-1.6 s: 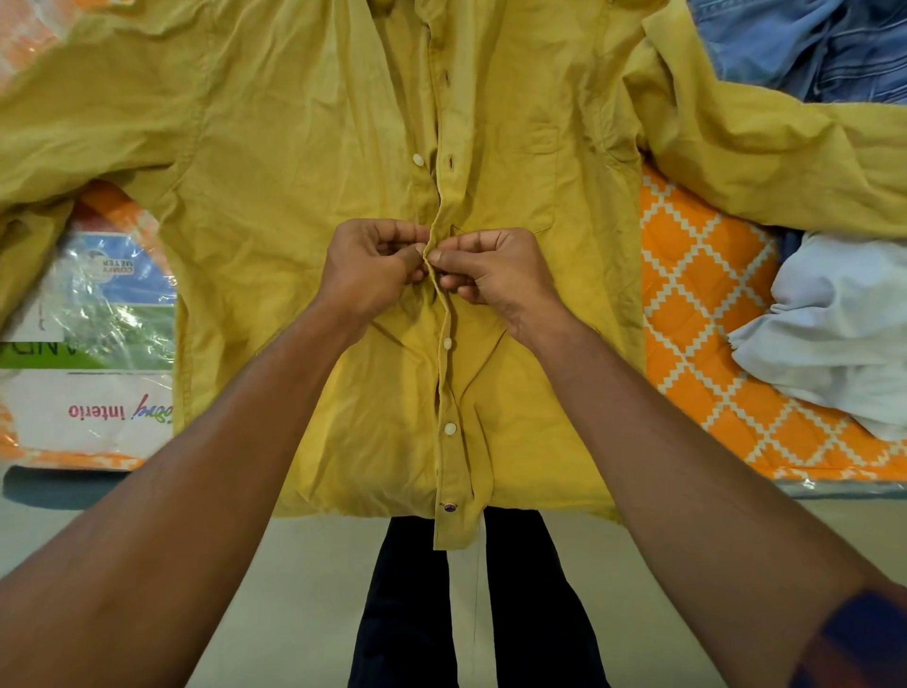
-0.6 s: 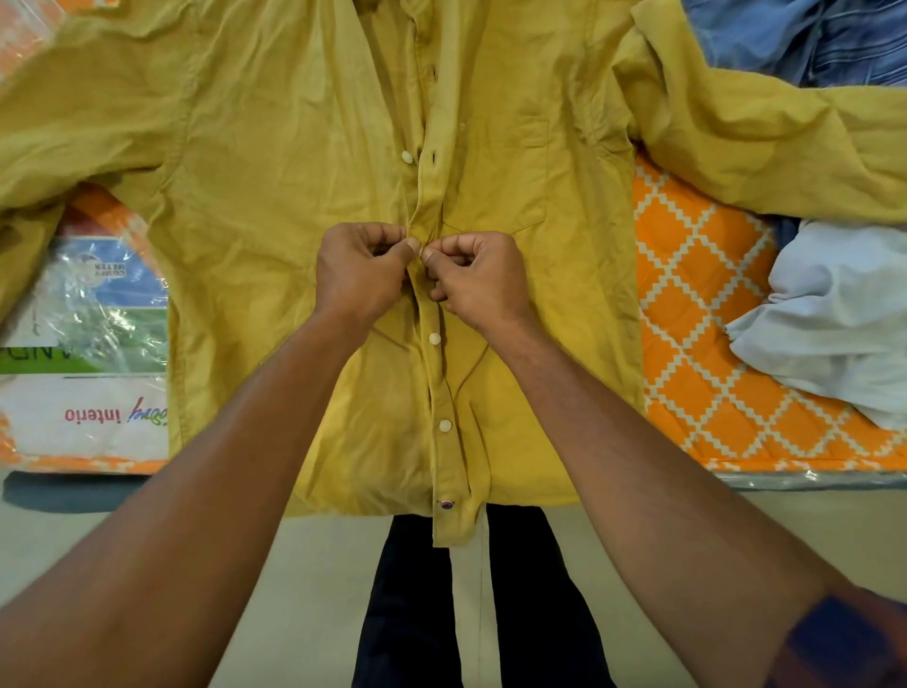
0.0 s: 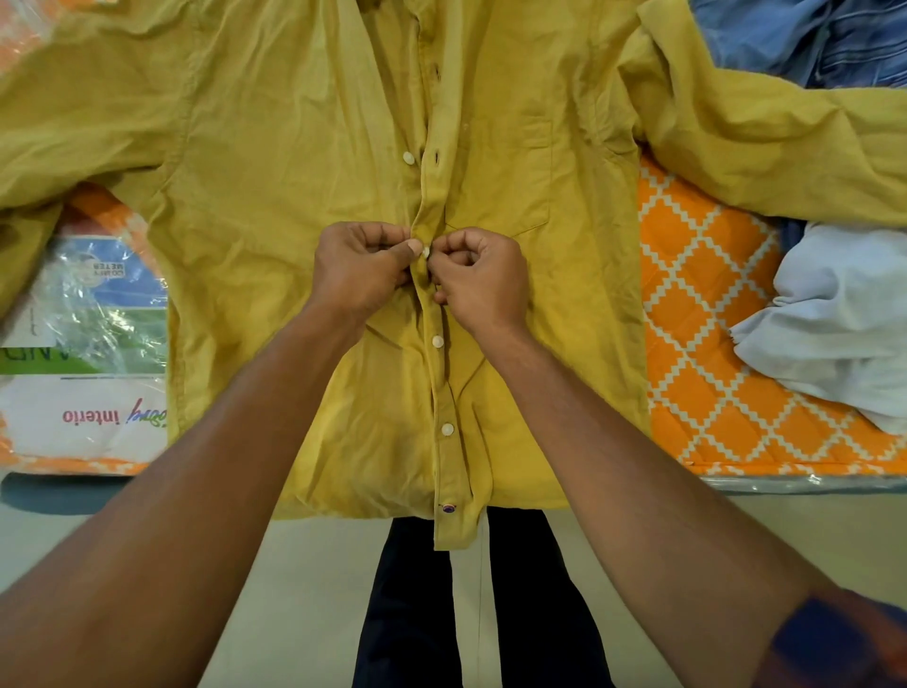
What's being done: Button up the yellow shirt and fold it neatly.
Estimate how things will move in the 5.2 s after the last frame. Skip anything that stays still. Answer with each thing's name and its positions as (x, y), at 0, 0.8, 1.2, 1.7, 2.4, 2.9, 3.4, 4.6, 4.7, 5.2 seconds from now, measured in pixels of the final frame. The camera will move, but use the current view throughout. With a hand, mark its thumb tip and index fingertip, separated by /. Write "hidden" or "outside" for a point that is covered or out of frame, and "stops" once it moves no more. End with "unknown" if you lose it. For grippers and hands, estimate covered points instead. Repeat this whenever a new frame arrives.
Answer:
left hand: (417, 244)/(417, 243) (423, 243)/(415, 247) (407, 244)/(414, 251) (407, 259)/(409, 256) (426, 241)/(414, 228) (408, 154)/(405, 142) (401, 161)/(409, 156) (398, 156)/(400, 158) (393, 155)/(398, 157) (404, 156)/(408, 156)
right hand: (433, 254)/(432, 255) (428, 256)/(424, 261) (421, 256)/(421, 269) (415, 261)/(420, 264) (459, 218)/(451, 222) (452, 179)/(463, 176) (434, 156)/(438, 173) (415, 167)/(416, 180) (416, 171)/(416, 190) (406, 157)/(409, 166)

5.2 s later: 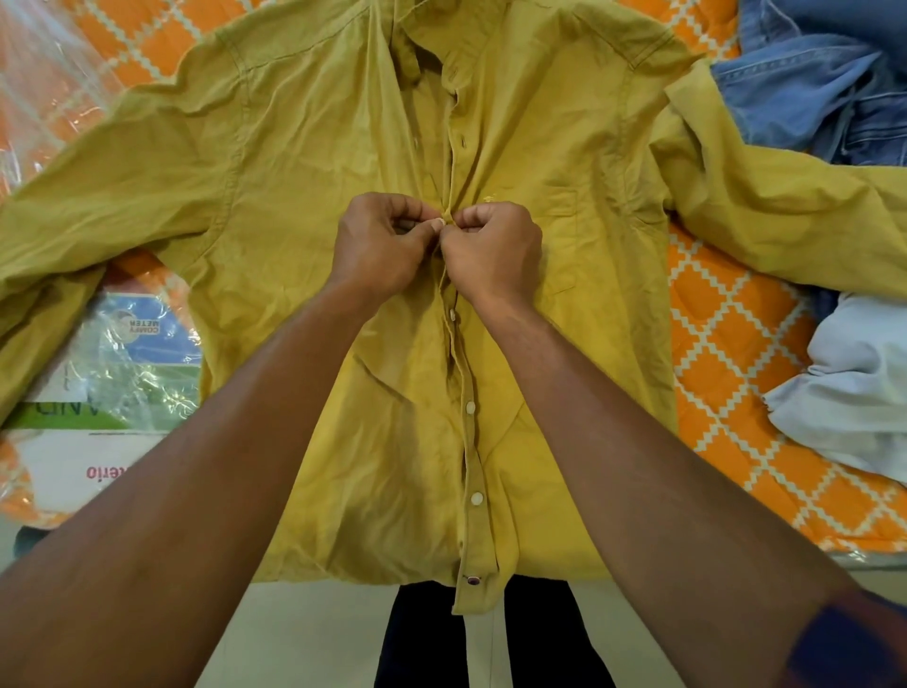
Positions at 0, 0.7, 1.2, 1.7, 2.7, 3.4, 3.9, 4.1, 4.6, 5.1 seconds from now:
left hand: (437, 221)/(442, 222) (430, 219)/(436, 221) (435, 217)/(437, 216) (441, 218)/(437, 223) (418, 216)/(427, 221) (411, 221)/(422, 224) (418, 225)/(426, 225) (419, 225)/(427, 228) (421, 223)/(427, 222) (421, 223)/(421, 222)
right hand: (440, 223)/(443, 234) (439, 221)/(446, 239) (460, 239)/(449, 227) (440, 239)/(442, 228) stops

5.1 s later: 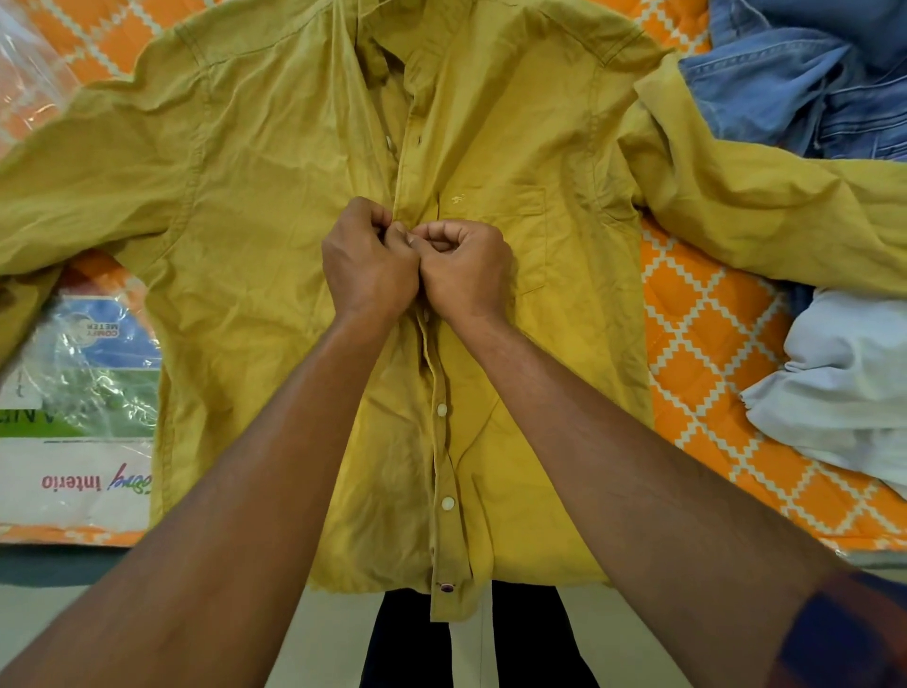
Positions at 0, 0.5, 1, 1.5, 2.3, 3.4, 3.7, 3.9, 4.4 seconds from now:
left hand: (390, 221)/(390, 220) (387, 222)/(386, 221) (395, 227)/(397, 227) (395, 235)/(394, 229) (396, 236)/(406, 252) (382, 158)/(401, 143) (373, 149)/(365, 136) (380, 161)/(350, 131) (375, 161)/(376, 145)
right hand: (410, 234)/(408, 237) (409, 235)/(407, 236) (415, 231)/(407, 245) (411, 235)/(405, 260) (420, 229)/(416, 252) (407, 149)/(411, 137) (405, 152)/(426, 141) (431, 145)/(439, 164) (396, 152)/(398, 150)

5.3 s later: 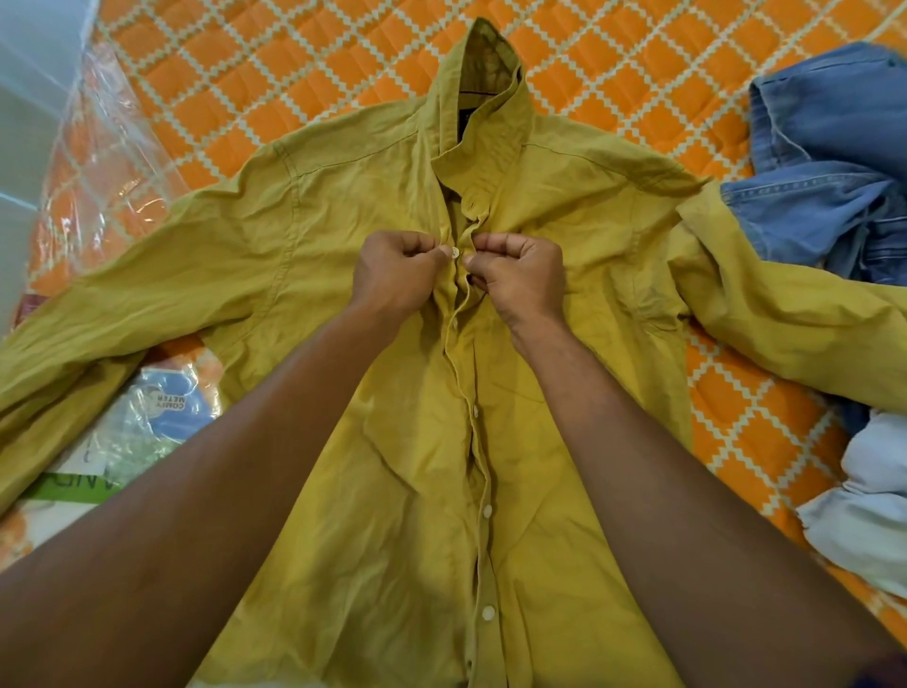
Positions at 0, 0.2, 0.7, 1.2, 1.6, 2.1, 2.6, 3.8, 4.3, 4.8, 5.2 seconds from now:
left hand: (450, 249)/(452, 261) (456, 251)/(452, 257) (456, 249)/(452, 259) (444, 254)/(452, 259) (444, 246)/(450, 262) (435, 248)/(441, 273) (434, 250)/(441, 274) (434, 250)/(434, 251) (450, 251)/(452, 258) (427, 195)/(434, 181) (425, 182)/(442, 125)
right hand: (465, 261)/(472, 245) (463, 258)/(470, 245) (470, 256)/(471, 242) (452, 261)/(463, 249) (449, 265)/(464, 246) (445, 264)/(457, 262) (440, 262)/(452, 274) (446, 261)/(454, 280) (457, 263)/(463, 265) (481, 214)/(482, 209) (446, 193)/(455, 162)

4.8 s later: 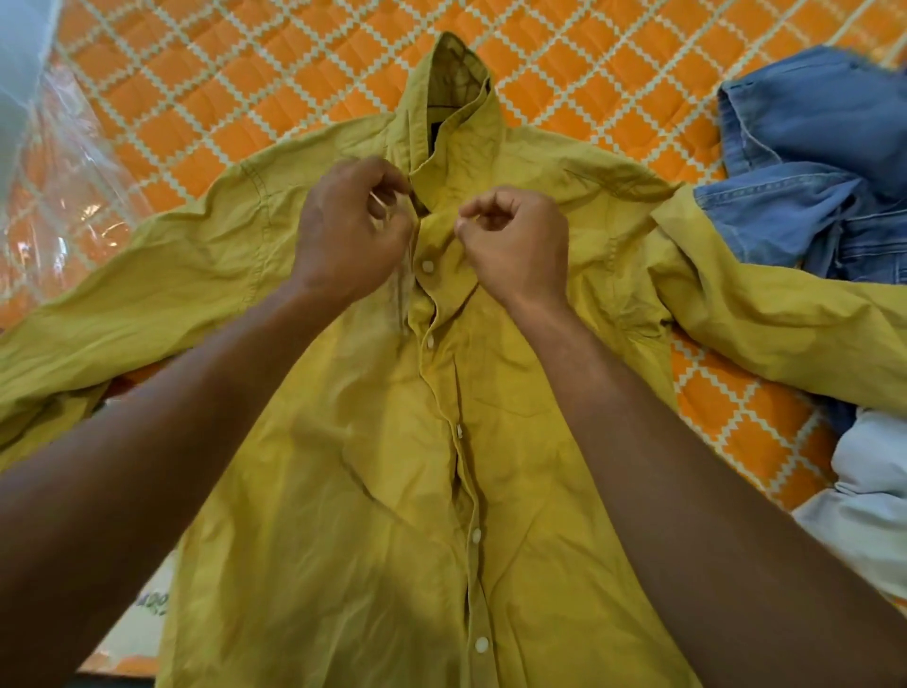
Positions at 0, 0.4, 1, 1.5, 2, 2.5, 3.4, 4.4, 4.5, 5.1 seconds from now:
left hand: (401, 209)/(408, 194) (400, 196)/(415, 137) (404, 204)/(450, 146) (431, 130)/(410, 135) (423, 185)/(401, 176) (411, 185)/(405, 206) (423, 190)/(420, 207) (425, 190)/(424, 203) (428, 191)/(425, 202) (424, 196)/(420, 194)
right hand: (458, 226)/(458, 221) (422, 206)/(430, 174) (459, 189)/(480, 166) (467, 168)/(470, 168) (452, 186)/(469, 182) (425, 160)/(443, 199) (443, 211)/(446, 214) (446, 222)/(442, 215) (439, 214)/(440, 211) (428, 218)/(436, 210)

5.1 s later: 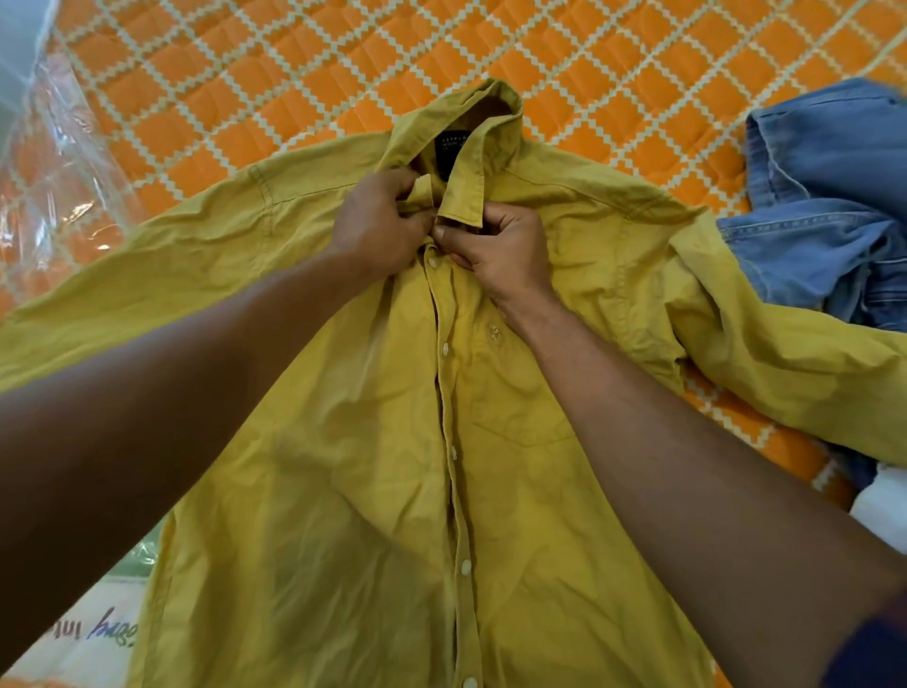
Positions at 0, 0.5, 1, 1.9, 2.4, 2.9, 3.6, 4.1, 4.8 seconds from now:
left hand: (434, 212)/(430, 210) (421, 219)/(429, 201) (412, 218)/(422, 195) (446, 206)/(426, 209) (445, 215)/(437, 215) (445, 217)/(439, 218) (445, 216)/(427, 219) (442, 225)/(428, 223) (439, 231)/(439, 225)
right hand: (437, 235)/(444, 227) (447, 239)/(451, 239) (443, 176)/(447, 217) (447, 221)/(452, 226) (454, 227)/(461, 220) (453, 235)/(460, 229) (455, 231)/(464, 227) (447, 248)/(463, 232) (445, 244)/(469, 248)

